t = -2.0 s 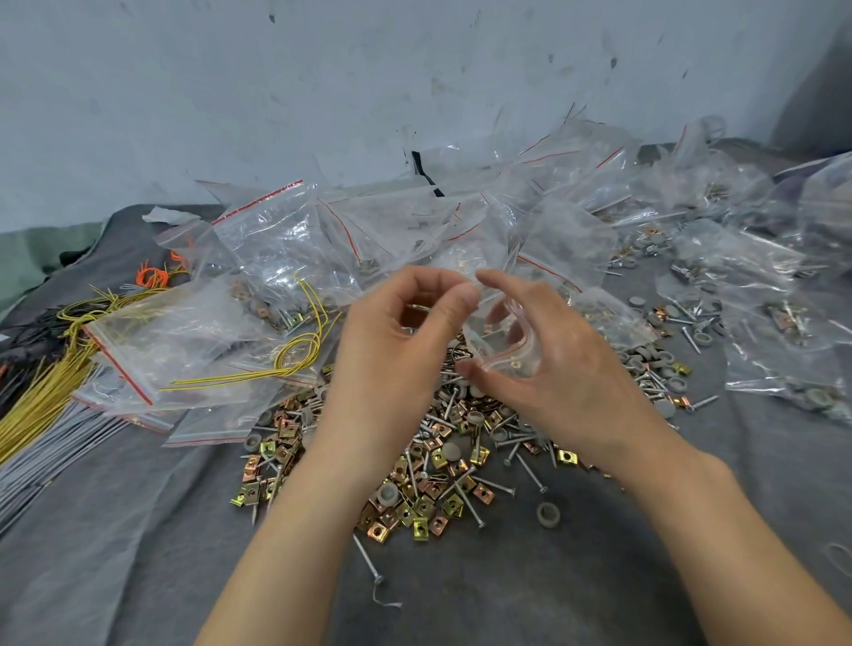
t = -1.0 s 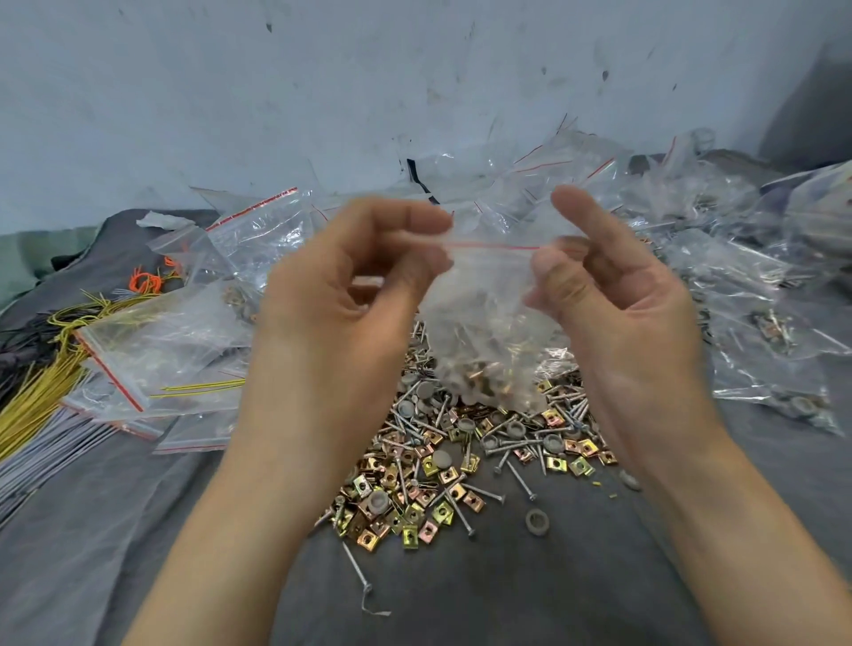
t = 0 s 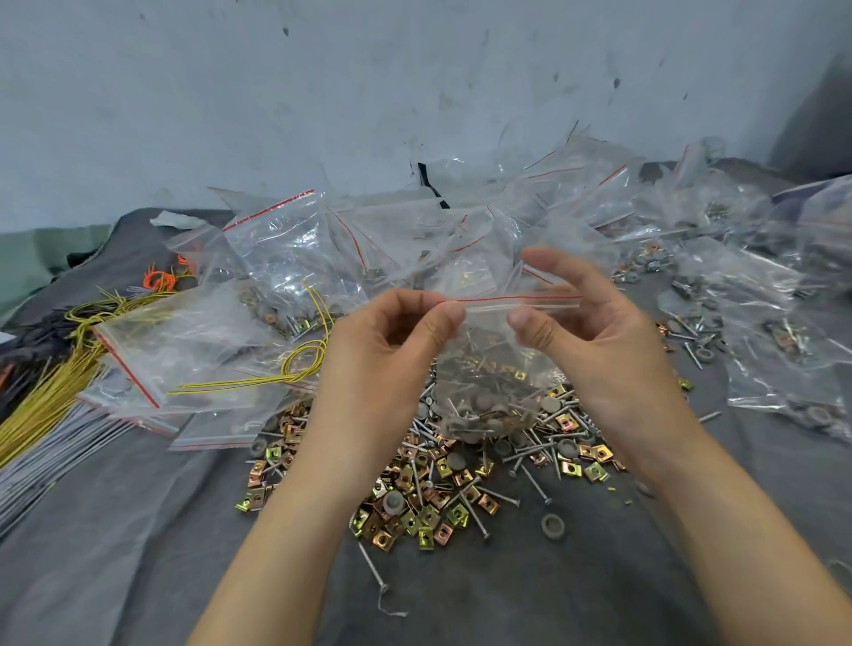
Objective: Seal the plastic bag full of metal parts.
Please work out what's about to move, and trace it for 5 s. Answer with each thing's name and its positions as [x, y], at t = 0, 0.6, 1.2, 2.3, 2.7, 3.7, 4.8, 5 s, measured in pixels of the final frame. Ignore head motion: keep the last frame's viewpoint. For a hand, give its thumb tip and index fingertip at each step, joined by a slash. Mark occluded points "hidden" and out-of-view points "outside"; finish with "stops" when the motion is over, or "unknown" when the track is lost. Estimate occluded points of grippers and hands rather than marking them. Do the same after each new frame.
clear zip bag of metal parts: [495, 369] [494, 372] [491, 373] [494, 381] [491, 384] [488, 382] [487, 389] [488, 390]
left hand: [457, 308]/[459, 317] [438, 322]/[450, 325] [449, 316]/[459, 335] [478, 324]/[484, 341] [485, 330]/[492, 335] [482, 331]/[487, 337] [500, 335]/[497, 336] [499, 338]/[499, 344]
right hand: [513, 314]/[522, 249] [505, 316]/[517, 252] [507, 322]/[510, 264] [506, 331]/[503, 272] [505, 334]/[492, 317] [509, 329]/[496, 327] [513, 336]/[502, 332] [510, 338]/[500, 335]

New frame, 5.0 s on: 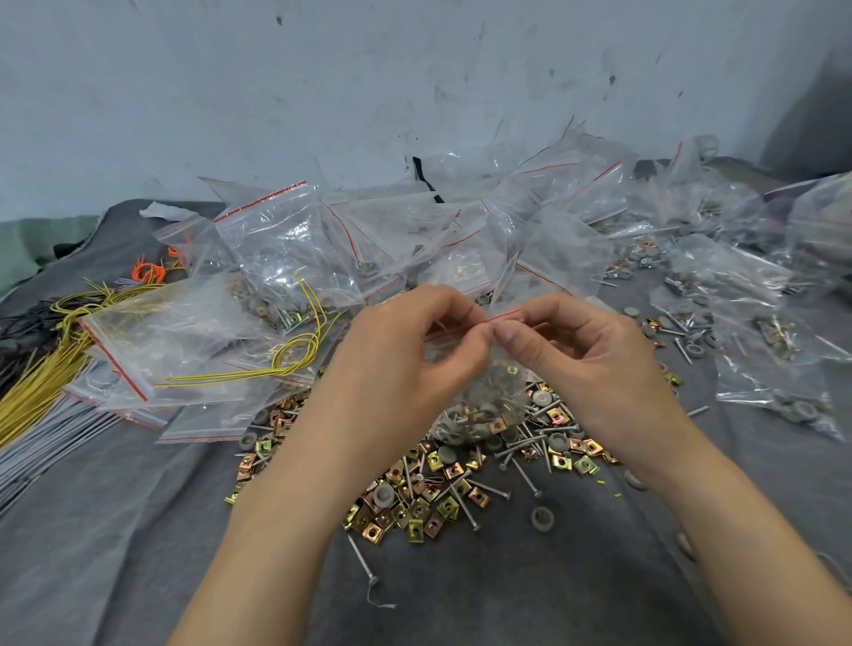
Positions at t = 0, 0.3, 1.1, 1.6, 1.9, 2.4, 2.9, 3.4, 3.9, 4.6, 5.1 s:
clear zip bag of metal parts: [479, 382] [483, 383] [483, 383] [481, 381] [482, 381] [484, 382] [493, 375] [497, 371] [486, 379] [301, 273] [143, 337]
left hand: [491, 331]/[491, 336] [492, 330]/[492, 336] [499, 326]/[501, 330] [490, 327]/[490, 338] [490, 326]/[490, 334] [495, 333]/[498, 337] [449, 329]/[451, 338] [439, 324]/[436, 333] [466, 301]/[463, 313] [201, 216]/[216, 231] [234, 271]/[211, 239]
right hand: [501, 330]/[491, 327] [505, 330]/[492, 323] [511, 327]/[498, 319] [517, 317]/[505, 314] [512, 326]/[500, 322] [508, 322]/[502, 317] [523, 312]/[531, 325] [540, 293]/[546, 324] [476, 313]/[470, 307] [563, 266]/[548, 297] [548, 338]/[583, 298]

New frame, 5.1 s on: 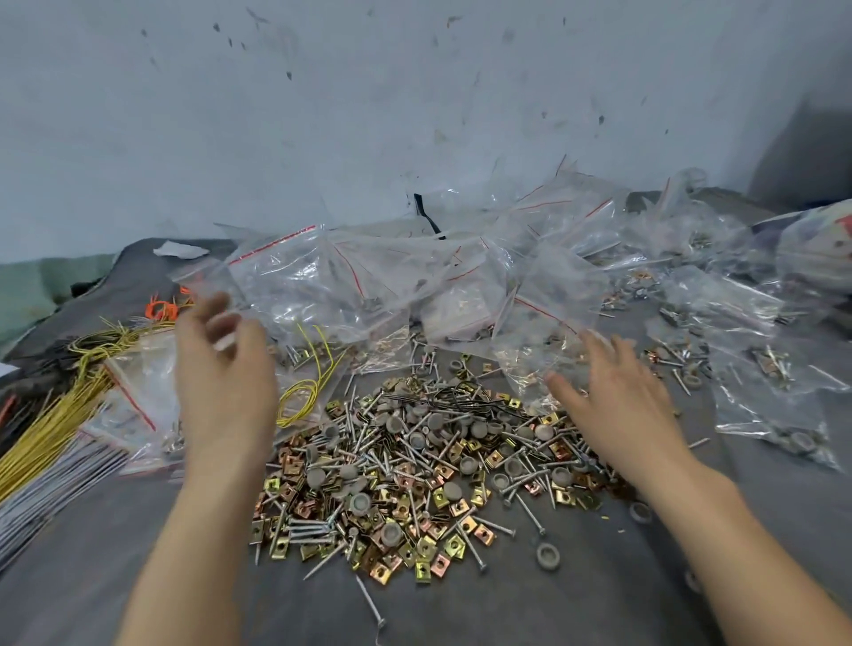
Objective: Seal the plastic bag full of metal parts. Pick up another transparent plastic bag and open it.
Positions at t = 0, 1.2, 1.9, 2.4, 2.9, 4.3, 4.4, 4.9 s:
clear zip bag: [539, 362] [491, 347] [501, 371] [472, 395] [463, 408] [493, 423] [499, 414] [505, 386]
left hand: [248, 318]/[228, 288] [410, 365]/[419, 380] [428, 381]/[438, 394] [455, 403]/[451, 416] [430, 402]/[428, 402] [419, 396]/[422, 395] [425, 412]/[421, 386] [457, 415]/[459, 396]
right hand: [548, 373]/[580, 333] [551, 325]/[515, 324] [571, 327]/[571, 311] [419, 480]/[459, 314] [428, 454]/[448, 341] [469, 454]/[482, 391] [473, 444]/[490, 383] [481, 410]/[500, 358]

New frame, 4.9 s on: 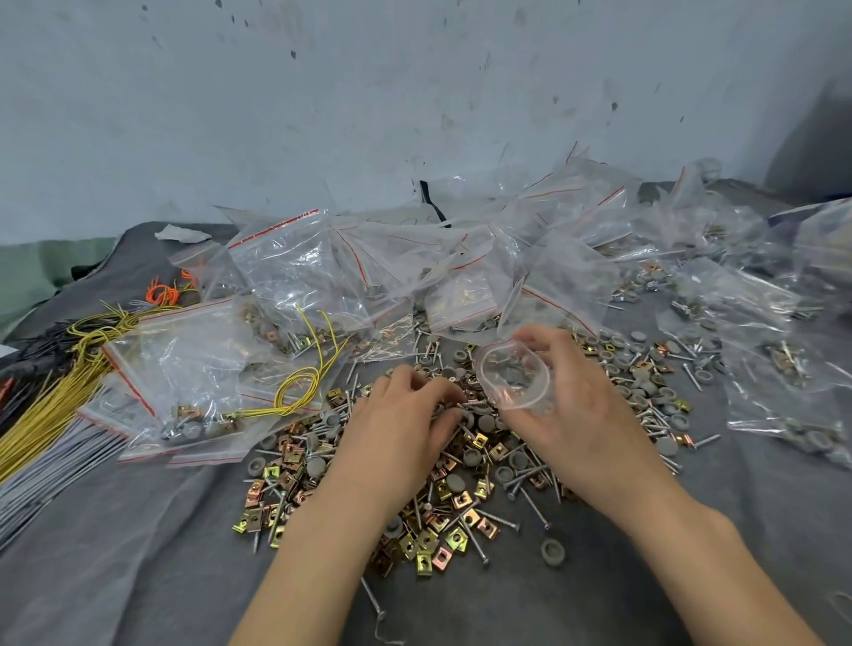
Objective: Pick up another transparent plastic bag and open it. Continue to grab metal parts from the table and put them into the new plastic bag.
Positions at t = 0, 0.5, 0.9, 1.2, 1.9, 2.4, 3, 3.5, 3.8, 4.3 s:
clear zip bag: [513, 377] [509, 390] [491, 407] [483, 408] [497, 389] [495, 391] [490, 396] [504, 398] [505, 398] [497, 392]
left hand: [462, 406]/[463, 387] [416, 407]/[441, 390] [394, 397]/[433, 399] [414, 364]/[426, 345] [396, 393]/[406, 370] [405, 418]/[408, 399] [442, 357]/[455, 343] [490, 374]/[508, 356] [486, 384]/[497, 372] [445, 342]/[448, 310]
right hand: [487, 401]/[508, 348] [479, 420]/[501, 354] [462, 439]/[479, 366] [458, 437]/[475, 364] [465, 417]/[491, 354] [464, 419]/[488, 354] [459, 417]/[480, 353] [467, 414]/[485, 354] stops

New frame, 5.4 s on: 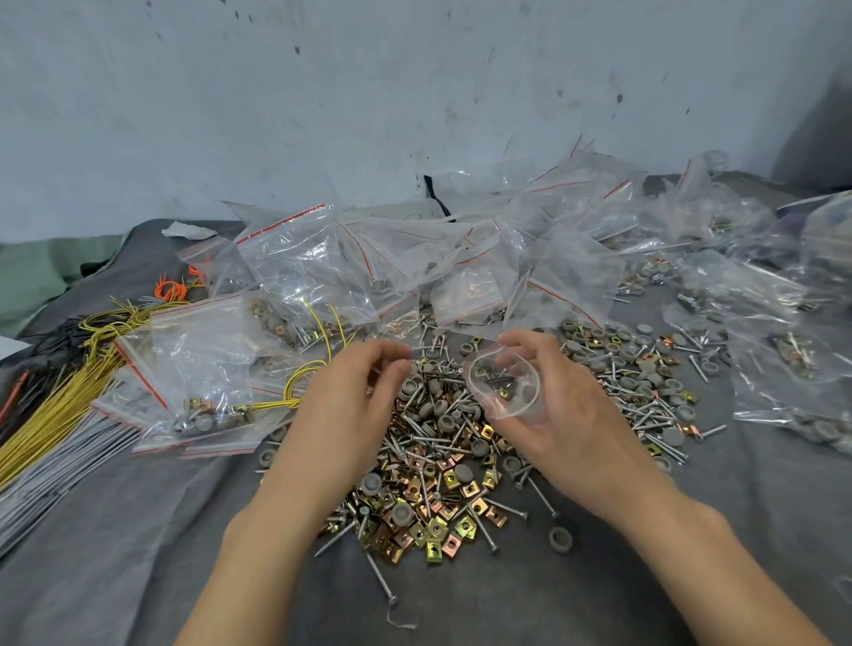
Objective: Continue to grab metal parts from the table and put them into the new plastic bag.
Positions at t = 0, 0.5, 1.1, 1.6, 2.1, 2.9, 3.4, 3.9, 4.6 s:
clear zip bag: [503, 382] [510, 385] [509, 383] [503, 383] [503, 381] [492, 379] [490, 384] [486, 387] [484, 391]
left hand: [408, 360]/[417, 354] [499, 366]/[511, 323] [400, 388]/[398, 365] [389, 384]/[398, 370] [405, 382]/[428, 359] [413, 405]/[430, 383] [401, 412]/[415, 394] [398, 400]/[412, 395] [421, 363]/[435, 354]
right hand: [477, 407]/[496, 347] [476, 406]/[495, 346] [483, 404]/[499, 342] [476, 408]/[492, 341] [478, 405]/[493, 330] [468, 401]/[483, 326] [467, 407]/[479, 332] [465, 414]/[475, 337] [460, 420]/[474, 341]

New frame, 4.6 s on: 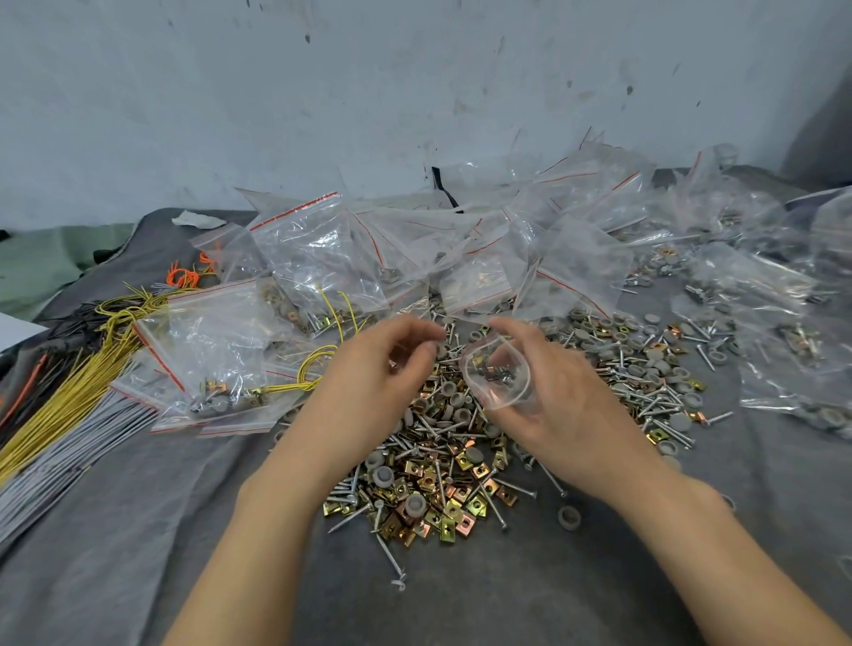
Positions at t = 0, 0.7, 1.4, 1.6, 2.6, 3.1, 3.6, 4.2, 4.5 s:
clear zip bag: [497, 373] [548, 335] [527, 339] [504, 352] [512, 354] [507, 354] [539, 346] [557, 341] [557, 341]
left hand: [434, 345]/[448, 337] [554, 260]/[561, 250] [395, 391]/[400, 386] [418, 412]/[410, 404] [400, 411]/[400, 404] [448, 305]/[457, 289] [546, 306]/[549, 260] [414, 397]/[406, 379] [419, 416]/[421, 394]
right hand: [473, 401]/[487, 325] [507, 338]/[545, 250] [496, 371]/[521, 275] [479, 387]/[494, 287] [485, 387]/[502, 291] [477, 388]/[499, 290] [497, 362]/[529, 272] [532, 322]/[563, 254] [531, 317]/[564, 252]

